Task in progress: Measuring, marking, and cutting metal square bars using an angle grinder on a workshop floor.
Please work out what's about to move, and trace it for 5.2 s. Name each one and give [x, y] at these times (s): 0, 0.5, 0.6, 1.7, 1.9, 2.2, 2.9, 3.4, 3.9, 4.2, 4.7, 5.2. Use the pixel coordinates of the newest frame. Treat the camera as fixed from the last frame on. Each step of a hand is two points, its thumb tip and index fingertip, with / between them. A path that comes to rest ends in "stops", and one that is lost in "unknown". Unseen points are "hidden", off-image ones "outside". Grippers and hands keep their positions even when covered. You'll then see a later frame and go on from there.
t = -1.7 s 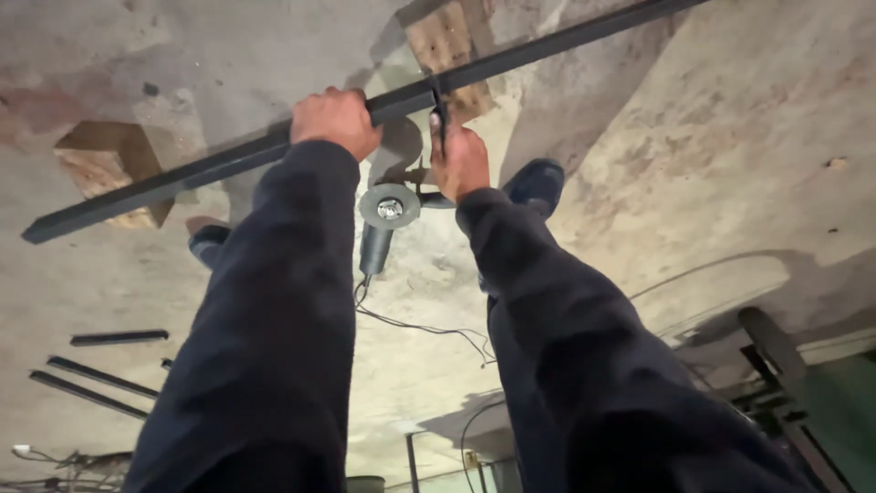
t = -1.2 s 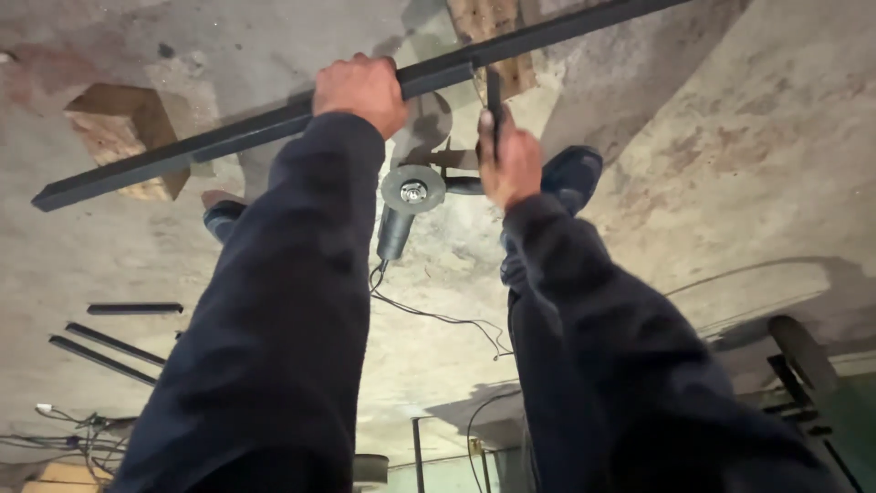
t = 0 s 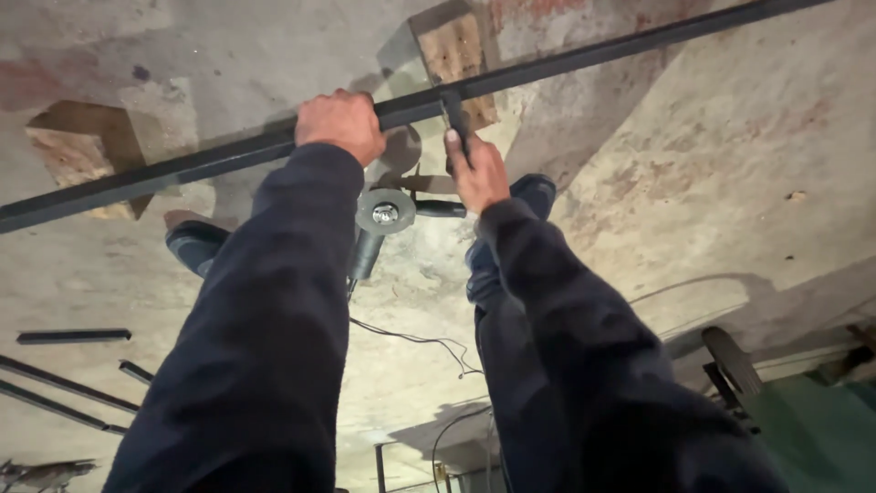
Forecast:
long dark square metal bar: [418, 107] [419, 113] [417, 110] [413, 113] [418, 93] [428, 131] [384, 125] [295, 139] [284, 148] [476, 116] stops
corded angle grinder: [381, 226] [381, 226] [381, 226] [381, 226] [381, 226] [381, 226] [381, 226] [381, 226] [381, 226] [380, 232] [457, 301] [444, 382]
small flat dark metal strip: [454, 118] [464, 222] [470, 190] [457, 127] [461, 201] [555, 234] hidden hidden [664, 177] stops
left hand: [378, 129]/[363, 120] [374, 128]/[364, 121] [374, 129]/[365, 123] [382, 135]/[364, 122] [376, 105]/[365, 96] [355, 152]/[349, 123] [263, 159]/[231, 109] [118, 200]/[112, 174] [178, 211]/[150, 175] [351, 353]/[341, 331] [384, 458]/[345, 423] outside/[353, 470]
right hand: [452, 139]/[457, 158] [450, 210]/[450, 219] [455, 197]/[455, 210] [446, 135]/[453, 147] [470, 227]/[477, 220] [543, 221]/[542, 225] [546, 83]/[565, 69] [421, 124]/[422, 97] [447, 179]/[462, 157] [421, 251]/[433, 226] [505, 369]/[530, 353] [507, 452]/[539, 412]

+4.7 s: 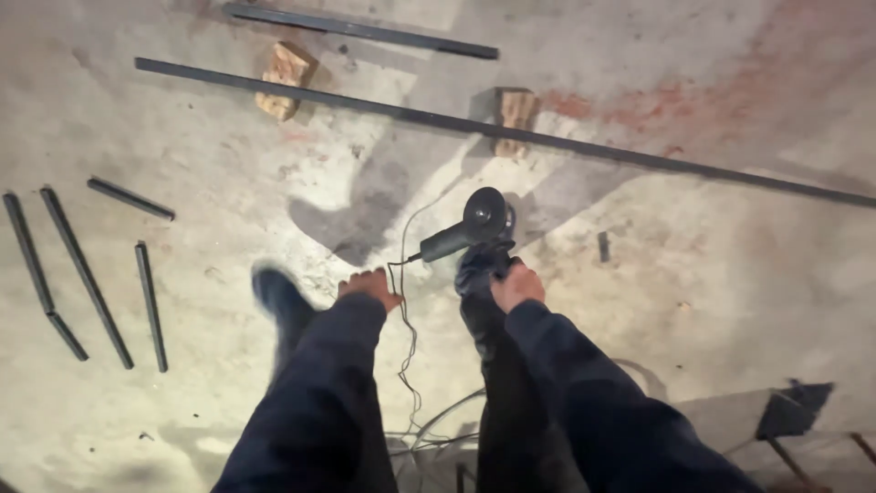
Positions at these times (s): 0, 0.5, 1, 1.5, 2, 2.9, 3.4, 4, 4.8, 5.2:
long dark square metal bar: [493, 130] [493, 130] [493, 130] [493, 130] [493, 130] [445, 111] [442, 105] [439, 92] [441, 77] [433, 50]
corded angle grinder: [474, 229] [461, 253] [466, 313] [472, 253] [440, 195] [429, 172] [431, 173] [433, 170] stops
left hand: [404, 295]/[382, 273] [398, 339]/[372, 308] [482, 347]/[450, 301] [472, 272]/[459, 244] [457, 223]/[440, 207] [446, 184]/[431, 171] [445, 184]/[432, 169] [448, 182]/[432, 170] [447, 184]/[436, 175] [450, 185]/[438, 177]
right hand: [490, 274]/[507, 272] [486, 298]/[510, 282] [488, 377]/[513, 360] [485, 306]/[505, 292] [444, 219]/[459, 174] [495, 133]/[528, 110] [495, 136]/[527, 111] [496, 137]/[528, 112] [498, 140]/[531, 118] [499, 144]/[538, 122]

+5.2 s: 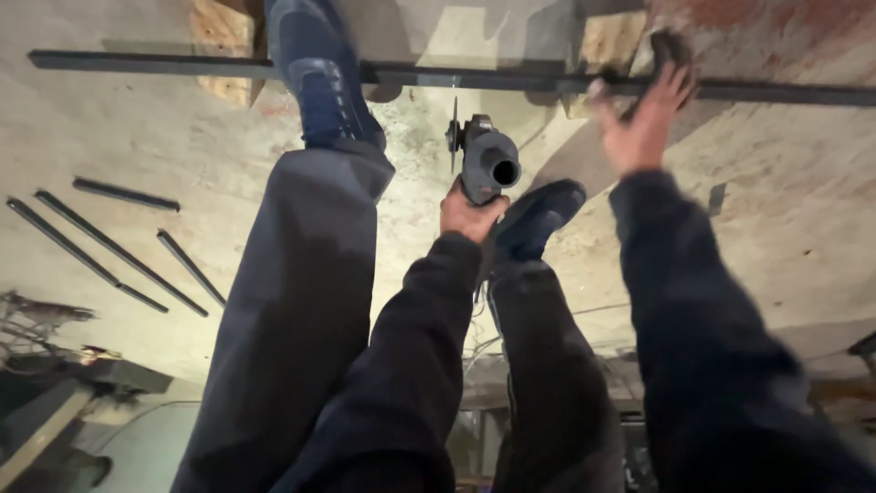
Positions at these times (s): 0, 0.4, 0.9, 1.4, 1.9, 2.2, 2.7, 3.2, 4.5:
corded angle grinder: [483, 159] [474, 162] [467, 151] [470, 138] [467, 140] [470, 140] [472, 132] [474, 113] [472, 121]
left hand: [504, 201]/[484, 180] [481, 211]/[474, 191] [475, 194]/[467, 178] [474, 181]/[468, 167] [475, 183]/[464, 165] [475, 186]/[464, 169] [477, 180]/[468, 169] [483, 159]/[479, 153] [485, 172]/[472, 162]
right hand: [582, 117]/[658, 72] [457, 193]/[473, 167] [449, 190]/[465, 175] [456, 181]/[471, 169] [452, 181]/[467, 166] [455, 185]/[469, 170] [458, 176]/[475, 164] [466, 154]/[482, 144] [464, 161]/[479, 154]

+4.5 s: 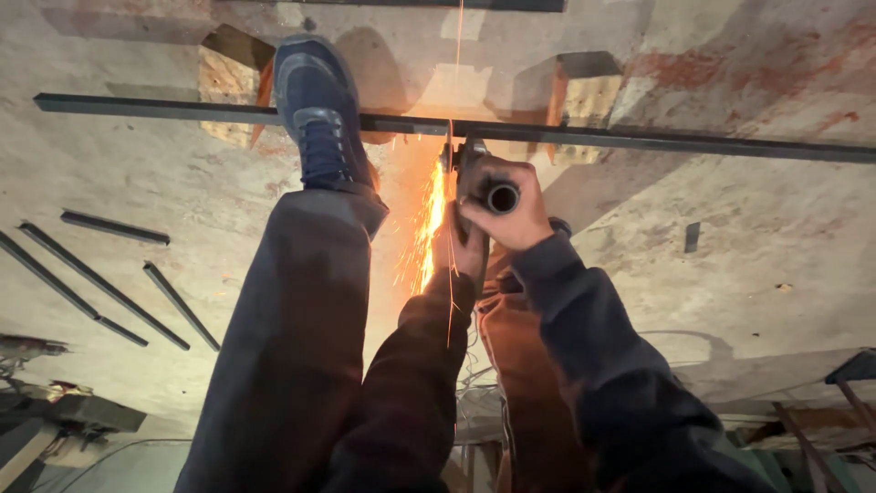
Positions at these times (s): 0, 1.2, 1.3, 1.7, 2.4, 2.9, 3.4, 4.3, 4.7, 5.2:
corded angle grinder: [469, 167] [463, 163] [465, 168] [465, 165] [464, 174] [463, 168] [472, 144] [463, 176] [464, 143] [463, 196]
left hand: [481, 214]/[468, 203] [473, 207]/[465, 206] [471, 209]/[465, 208] [475, 215]/[460, 203] [472, 219]/[459, 206] [472, 214]/[451, 197] [476, 190]/[449, 174] [471, 221]/[457, 212] [485, 222]/[463, 198] [474, 237]/[459, 219]
right hand: [463, 207]/[477, 200] [460, 203]/[477, 186] [458, 202]/[470, 189] [459, 200]/[469, 191] [456, 203]/[464, 189] [453, 195]/[468, 172] [458, 162]/[468, 159] [458, 204]/[476, 181] [455, 188]/[475, 160] [462, 225]/[473, 207]

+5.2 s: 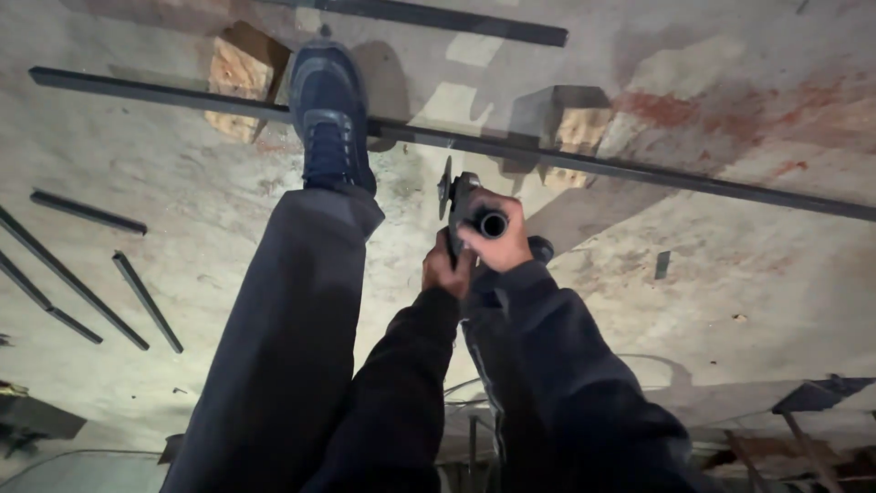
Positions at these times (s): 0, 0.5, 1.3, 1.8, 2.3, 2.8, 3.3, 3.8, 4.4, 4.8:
long dark square metal bar: [472, 144] [472, 144] [472, 144] [472, 144] [472, 144] [459, 137] [460, 120] [463, 115] [464, 127] [464, 127]
corded angle grinder: [463, 203] [466, 198] [467, 200] [478, 235] [480, 262] [456, 220] [460, 257] [467, 206] [468, 214] [466, 218]
left hand: [470, 243]/[455, 225] [475, 233]/[459, 220] [476, 243]/[458, 230] [483, 275]/[460, 262] [479, 286]/[460, 273] [454, 251]/[442, 239] [455, 283]/[443, 264] [464, 237]/[450, 222] [474, 242]/[457, 229] [472, 246]/[458, 228]
right hand: [461, 229]/[473, 213] [466, 220]/[480, 207] [461, 223]/[476, 201] [471, 266]/[488, 237] [483, 297]/[495, 244] [484, 156]/[504, 139] [496, 144]/[520, 111] [517, 159]/[526, 128] [474, 254]/[474, 224] [486, 279]/[470, 261]

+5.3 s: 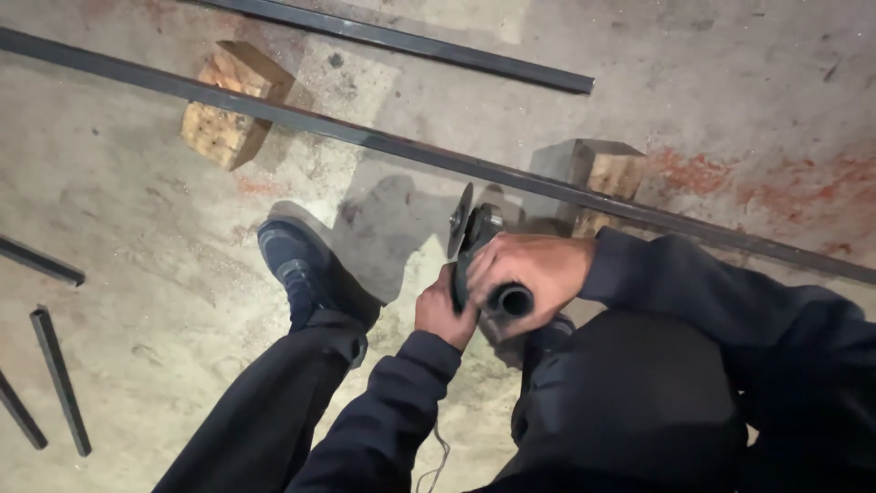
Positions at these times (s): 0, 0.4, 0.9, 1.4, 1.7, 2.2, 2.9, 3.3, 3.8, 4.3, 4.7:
corded angle grinder: [475, 246] [479, 244] [482, 242] [483, 237] [486, 233] [495, 227] [505, 206] [502, 211] [479, 255] [493, 235] [496, 225]
left hand: [479, 292]/[462, 265] [480, 290]/[464, 266] [482, 289]/[469, 266] [479, 289]/[468, 263] [482, 288]/[466, 262] [491, 280]/[473, 265] [502, 269]/[478, 244] [499, 272]/[476, 247] [486, 298]/[469, 285] [493, 290]/[478, 263] [490, 284]/[476, 252]
right hand: [508, 339]/[481, 311] [513, 336]/[487, 305] [514, 336]/[494, 306] [516, 334]/[494, 304] [523, 332]/[501, 302] [526, 327]/[518, 304] [543, 317]/[537, 283] [535, 312]/[524, 286] [519, 344]/[487, 312] [513, 331]/[506, 310] [518, 322]/[512, 294]

